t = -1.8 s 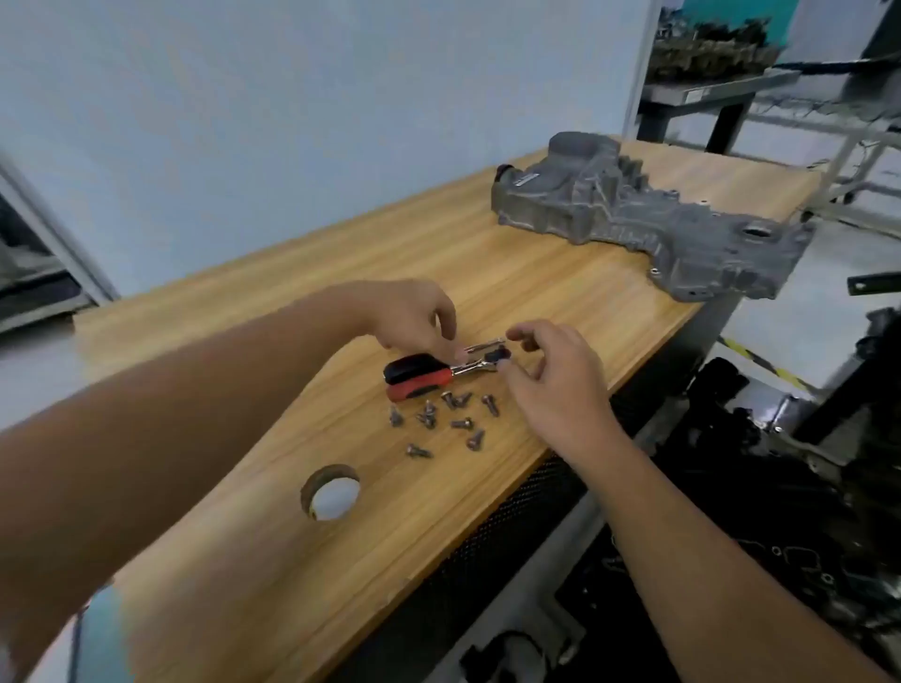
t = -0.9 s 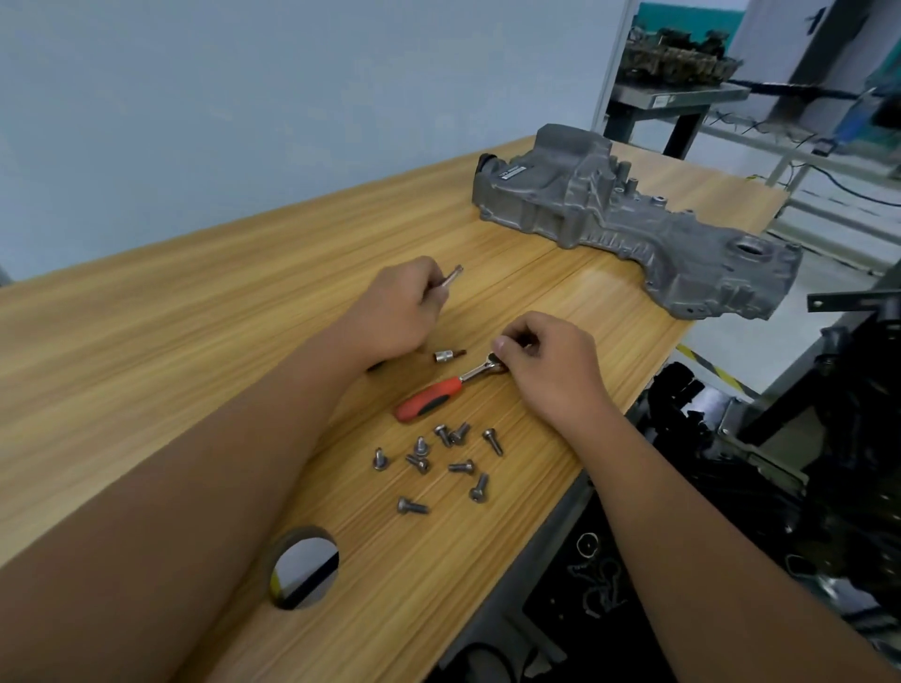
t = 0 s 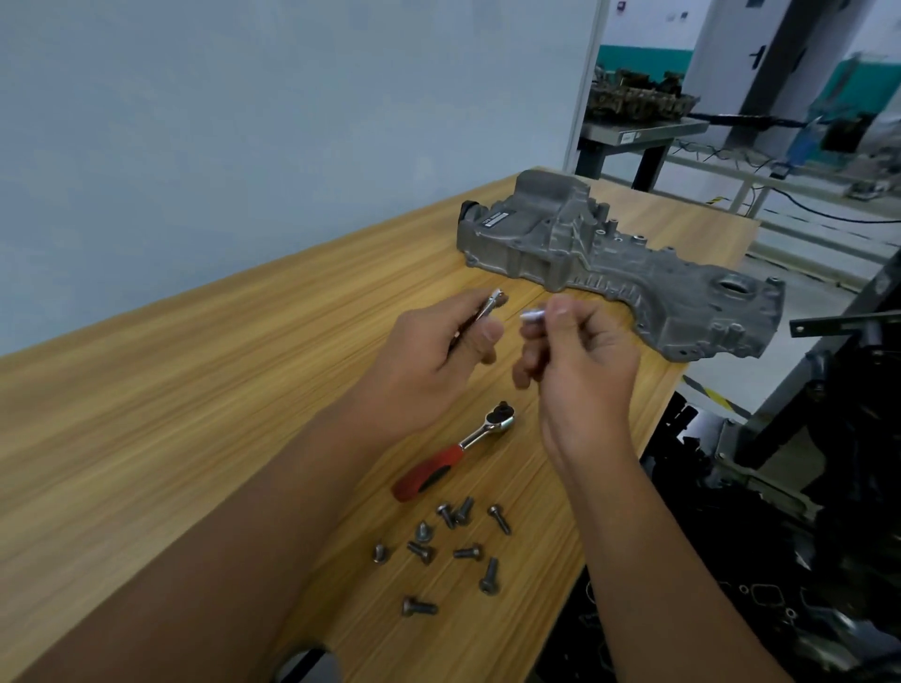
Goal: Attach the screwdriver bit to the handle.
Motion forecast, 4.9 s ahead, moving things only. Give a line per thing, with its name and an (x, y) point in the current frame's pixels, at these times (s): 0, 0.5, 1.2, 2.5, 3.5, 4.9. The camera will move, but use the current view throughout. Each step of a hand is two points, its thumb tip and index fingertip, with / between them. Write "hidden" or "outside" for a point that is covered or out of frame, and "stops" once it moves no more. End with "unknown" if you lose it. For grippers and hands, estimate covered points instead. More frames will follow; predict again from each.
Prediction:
black-handled screwdriver: (463, 330) (458, 346) (459, 383) (398, 330) (432, 280) (455, 304)
small silver screwdriver bit socket: (535, 315) (522, 309) (533, 286) (321, 287) (329, 288) (296, 370)
red-handled ratchet wrench: (455, 452) (455, 452) (455, 452) (504, 390) (525, 364) (521, 410)
left hand: (497, 321)/(507, 303) (501, 333)/(510, 326) (516, 299)/(519, 337) (369, 299)/(377, 294) (408, 242)/(430, 251) (436, 272)/(445, 278)
right hand: (547, 307)/(533, 318) (537, 283)/(530, 304) (541, 255)/(536, 290) (536, 327)/(535, 326) (531, 270)/(510, 261) (541, 311)/(518, 322)

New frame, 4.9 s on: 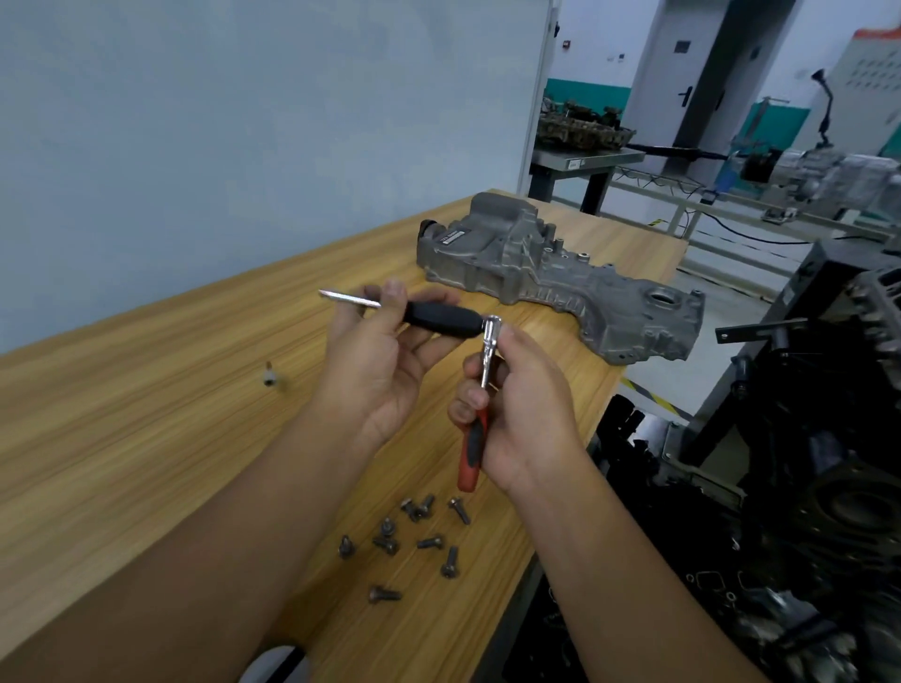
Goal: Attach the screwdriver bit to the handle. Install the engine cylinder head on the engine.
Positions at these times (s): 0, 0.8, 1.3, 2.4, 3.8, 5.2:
black-handled screwdriver: (420, 313) (449, 357) (453, 353) (485, 340) (497, 347) hidden
small silver screwdriver bit socket: (269, 376) (308, 343) (351, 324) (391, 339) hidden hidden
red-handled ratchet wrench: (479, 404) (504, 432) (507, 436) (559, 418) (577, 439) (451, 412)
left hand: (402, 285)/(410, 290) (309, 348)/(320, 341) (347, 325)/(356, 318) (391, 335)/(392, 330) (413, 343)/(420, 338) unknown
right hand: (496, 319)/(475, 328) (501, 352)/(493, 362) (504, 355)/(498, 367) (512, 319)/(526, 338) (529, 323)/(542, 351) unknown

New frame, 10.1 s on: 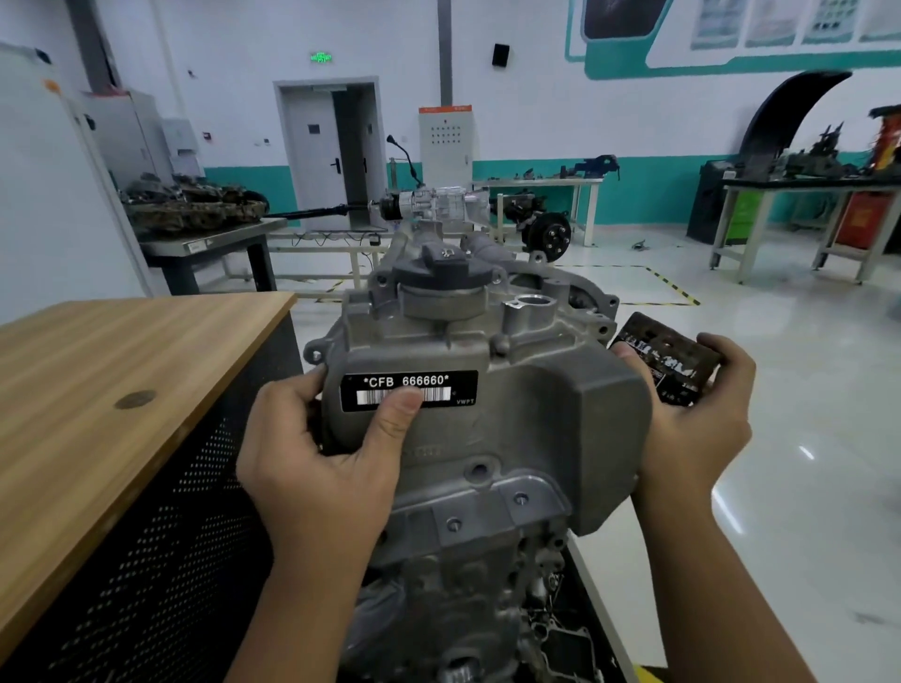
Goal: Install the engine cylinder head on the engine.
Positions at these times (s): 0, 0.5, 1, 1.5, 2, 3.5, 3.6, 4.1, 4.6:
gray cast-metal engine cover: (479, 514) (482, 512) (498, 508) (489, 481) (496, 495) (462, 513) (463, 519) (478, 504) (498, 488)
left hand: (407, 387)/(340, 384) (410, 480)/(374, 485) (378, 459)/(371, 485) (370, 440)/(368, 466) (384, 470)/(380, 500) (356, 451)/(360, 476) (362, 453)/(363, 478) (385, 442)/(372, 465) (394, 450)/(395, 465)
right hand: (620, 345)/(695, 332) (632, 353)/(686, 352) (698, 324)/(760, 325) (678, 303)/(749, 300) (666, 316)/(730, 319) (572, 483)/(634, 363) (527, 488)/(582, 437) (563, 428)/(601, 443) (575, 398)/(625, 395)

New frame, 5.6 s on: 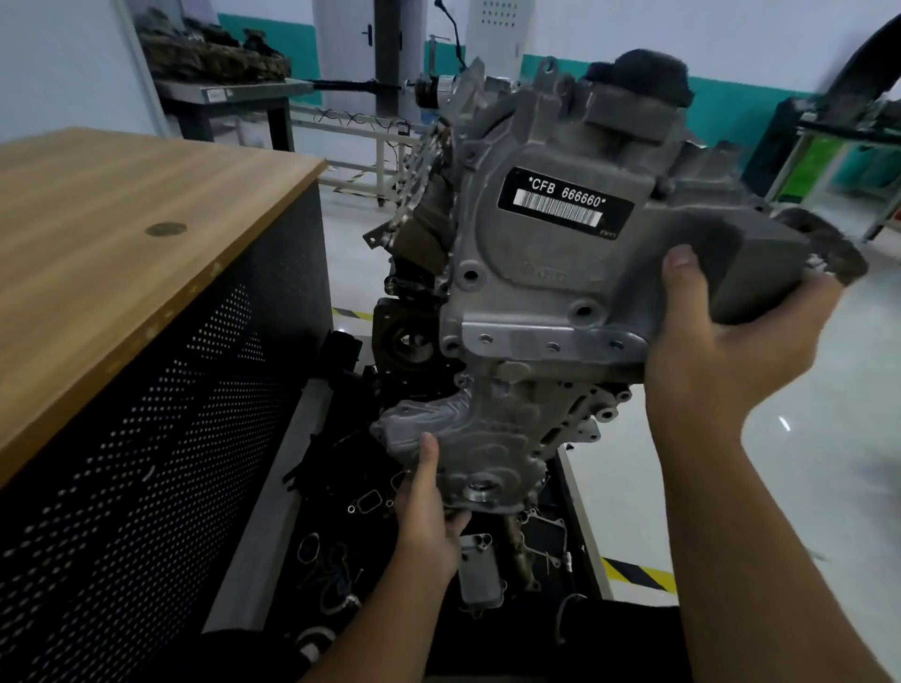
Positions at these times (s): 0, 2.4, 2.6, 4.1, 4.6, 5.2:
gray cast-metal engine cover: (563, 348) hidden (561, 367) (608, 313) (596, 300) (592, 313)

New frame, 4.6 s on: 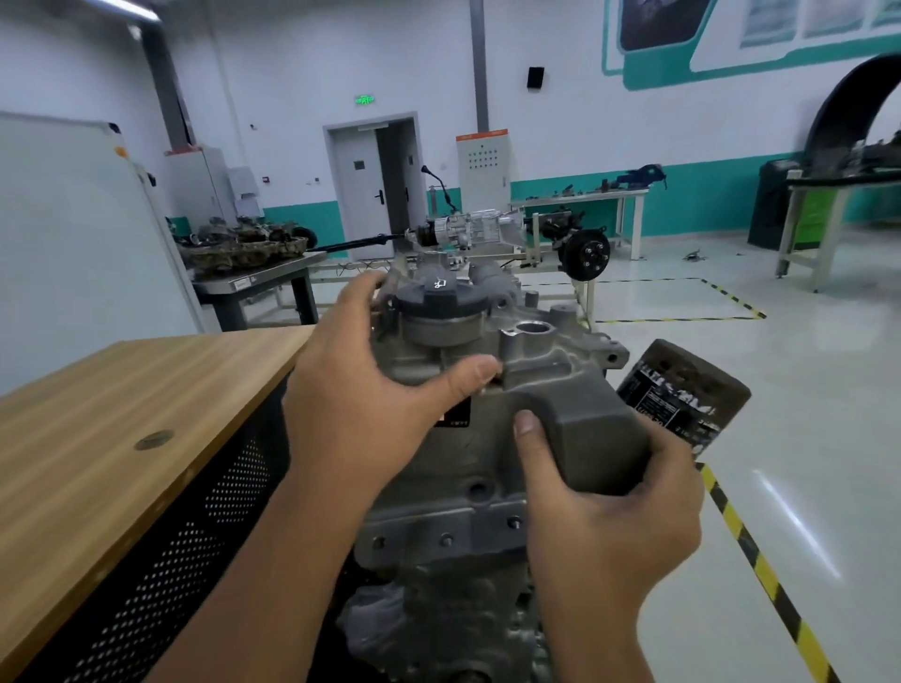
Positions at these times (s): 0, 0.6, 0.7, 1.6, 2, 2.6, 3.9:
gray cast-metal engine cover: (465, 532) (473, 539) (475, 538) (477, 536) (472, 536) (468, 532) (486, 514)
left hand: (498, 359)/(395, 274) (475, 355)/(385, 287) (473, 358)/(386, 289) (442, 364)/(376, 326) (428, 360)/(359, 326) (405, 342)/(365, 341) outside
right hand: (525, 421)/(617, 407) (713, 383)/(768, 378) (660, 362)/(710, 355) (617, 366)/(594, 324) (616, 356)/(690, 289) (641, 382)/(681, 385) (654, 436)/(628, 461)

